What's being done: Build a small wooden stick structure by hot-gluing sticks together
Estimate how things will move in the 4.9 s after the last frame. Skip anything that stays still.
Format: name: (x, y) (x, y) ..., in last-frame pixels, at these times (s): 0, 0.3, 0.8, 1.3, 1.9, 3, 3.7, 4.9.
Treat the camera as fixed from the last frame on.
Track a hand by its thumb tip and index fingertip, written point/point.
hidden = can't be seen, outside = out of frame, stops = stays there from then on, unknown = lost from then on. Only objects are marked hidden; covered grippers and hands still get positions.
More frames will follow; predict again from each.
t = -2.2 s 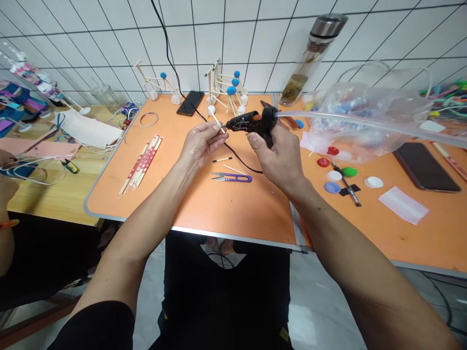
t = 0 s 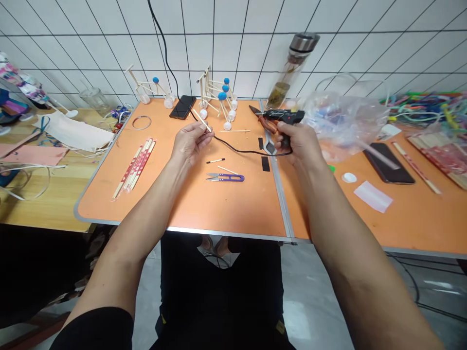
black hot glue gun: (285, 119) (273, 132) (257, 142) (276, 139) stops
short wooden stick: (203, 121) (201, 120) (204, 122) (204, 125) (226, 137) (234, 146) stops
short wooden stick: (228, 170) (228, 170) (228, 170) (228, 170) (245, 140) (238, 145) stops
left hand: (209, 123)/(205, 125) (206, 123)/(204, 124) (208, 123)/(205, 125) (207, 128)/(207, 128) (229, 141)/(228, 142) (236, 151)/(235, 152) stops
right hand: (273, 123)/(280, 126) (270, 139)/(271, 137) (258, 149)/(254, 147) (229, 165)/(230, 168) (239, 142)/(237, 127) (232, 141)/(238, 143) stops

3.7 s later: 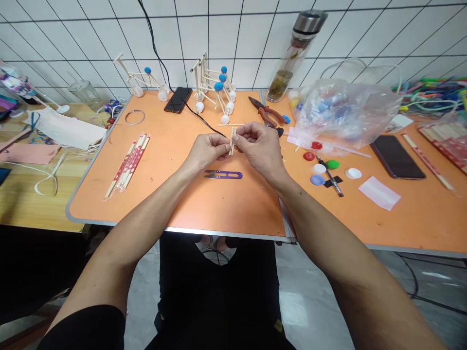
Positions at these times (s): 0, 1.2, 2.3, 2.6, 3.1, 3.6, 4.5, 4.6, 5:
short wooden stick: (231, 142) (231, 142) (230, 144) (230, 144) (230, 143) (229, 141) (240, 137) stops
short wooden stick: (233, 141) (234, 141) (232, 143) (232, 143) (232, 143) (231, 141) (242, 138) stops
right hand: (227, 136)/(235, 137) (228, 135)/(235, 137) (232, 138)/(234, 137) (232, 138)/(234, 137) (232, 139)/(233, 138) (230, 135)/(231, 135) (243, 120)/(247, 130) stops

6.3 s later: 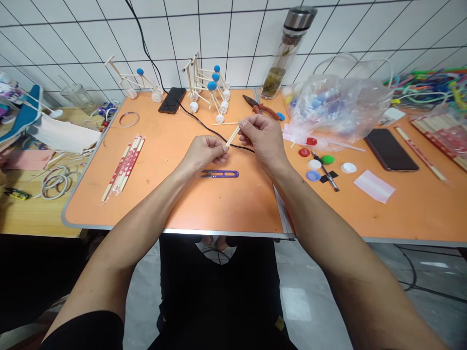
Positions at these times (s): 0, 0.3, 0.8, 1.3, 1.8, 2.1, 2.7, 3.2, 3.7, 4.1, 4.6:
short wooden stick: (232, 136) (232, 134) (232, 138) (232, 139) (235, 135) (231, 136) (225, 146) (225, 146) (225, 142) stops
short wooden stick: (233, 137) (234, 135) (233, 139) (233, 140) (237, 136) (233, 137) (226, 147) (227, 147) (227, 143) stops
left hand: (228, 148)/(228, 151) (226, 148)/(226, 152) (228, 149)/(227, 152) (229, 150)/(228, 153) (231, 143)/(230, 149) (228, 137)/(224, 146) (232, 140)/(231, 145) (230, 140)/(230, 145) (229, 142)/(226, 145) (228, 142)/(227, 144) (230, 134)/(230, 142)
right hand: (234, 115)/(242, 128) (241, 107)/(240, 126) (232, 118)/(240, 130) (232, 117)/(241, 130) (236, 114)/(244, 128) (234, 115)/(242, 128) (229, 125)/(233, 135) (227, 125)/(233, 135) (234, 114)/(234, 133) (233, 116)/(236, 133) (228, 119)/(238, 132)

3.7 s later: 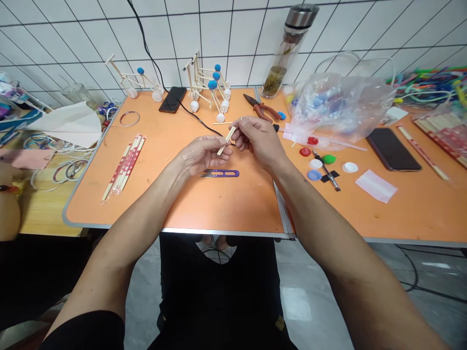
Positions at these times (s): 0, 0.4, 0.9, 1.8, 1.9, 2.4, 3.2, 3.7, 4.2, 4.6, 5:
short wooden stick: (225, 141) (225, 140) (228, 141) (234, 126) (234, 126) (230, 140) (224, 153) (230, 142) (230, 134) (229, 142) (230, 136)
short wooden stick: (228, 142) (227, 141) (229, 141) (235, 128) (236, 128) (231, 142) (225, 154) (232, 143) (232, 135) (231, 143) (232, 137)
left hand: (230, 141)/(227, 144) (229, 141)/(227, 143) (230, 133)/(230, 141) (230, 129)/(220, 135) (230, 129)/(221, 135) (232, 132)/(229, 137) (236, 138)/(230, 148) (233, 147)/(233, 150) (227, 149)/(230, 150) stops
right hand: (235, 112)/(235, 132) (234, 115)/(236, 132) (229, 118)/(238, 131) (241, 105)/(249, 122) (240, 105)/(249, 123) (230, 122)/(240, 133) (222, 136)/(232, 144) (228, 129)/(237, 137) (218, 138)/(231, 127) (226, 127)/(234, 130) (231, 119)/(235, 128)

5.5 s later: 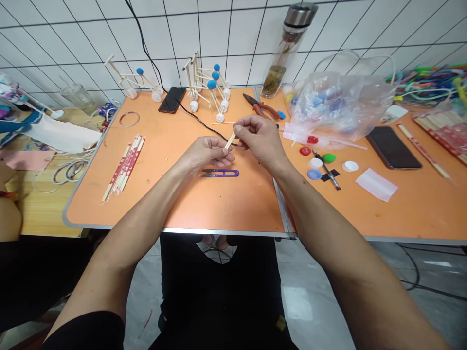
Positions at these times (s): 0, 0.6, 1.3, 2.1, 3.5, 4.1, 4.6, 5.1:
short wooden stick: (229, 141) (233, 137) (232, 135) (227, 141) (219, 135) stops
short wooden stick: (231, 142) (234, 138) (234, 136) (229, 142) (221, 134) stops
left hand: (231, 152)/(231, 151) (231, 147)/(236, 147) (234, 145)/(232, 150) (236, 144)/(231, 148) (224, 121)/(219, 127) (218, 117)/(215, 120) (221, 119)/(212, 127) (219, 121)/(210, 132)
right hand: (227, 124)/(236, 128) (233, 119)/(240, 129) (220, 135)/(233, 136) (221, 132)/(232, 136) (211, 141)/(222, 146) (218, 134)/(226, 143) (212, 138)/(223, 145) (212, 139)/(223, 145)

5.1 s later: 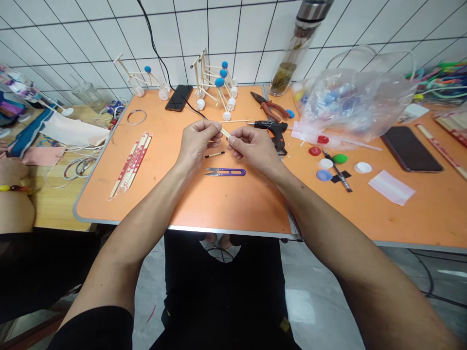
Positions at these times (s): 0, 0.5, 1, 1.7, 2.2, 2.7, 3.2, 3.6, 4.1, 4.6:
short wooden stick: (225, 133) (225, 134) (223, 131) (225, 132) (224, 131) (224, 131) (223, 129) (206, 129) (199, 129) (219, 136)
short wooden stick: (226, 132) (227, 132) (224, 129) (227, 131) (225, 130) (225, 130) (224, 128) (208, 128) (201, 129) (221, 136)
thin stick with black tips: (215, 155) (215, 155) (215, 155) (215, 155) (215, 155) (215, 155) (215, 155) (215, 155) (218, 150) (239, 121)
left hand: (226, 119)/(217, 130) (226, 120)/(218, 130) (231, 129)/(222, 126) (221, 114)/(215, 127) (221, 114)/(215, 128) (222, 114)/(215, 128) (226, 112)/(221, 123) (208, 103)/(204, 114) (202, 105)/(199, 116) (228, 132)/(230, 133)
right hand: (219, 137)/(230, 143) (220, 136)/(231, 143) (219, 134)/(232, 142) (230, 123)/(233, 141) (223, 136)/(233, 144) (221, 134)/(234, 145) (220, 129)/(230, 144) (226, 150)/(219, 149) (227, 149)/(225, 151) (240, 131)/(240, 128)

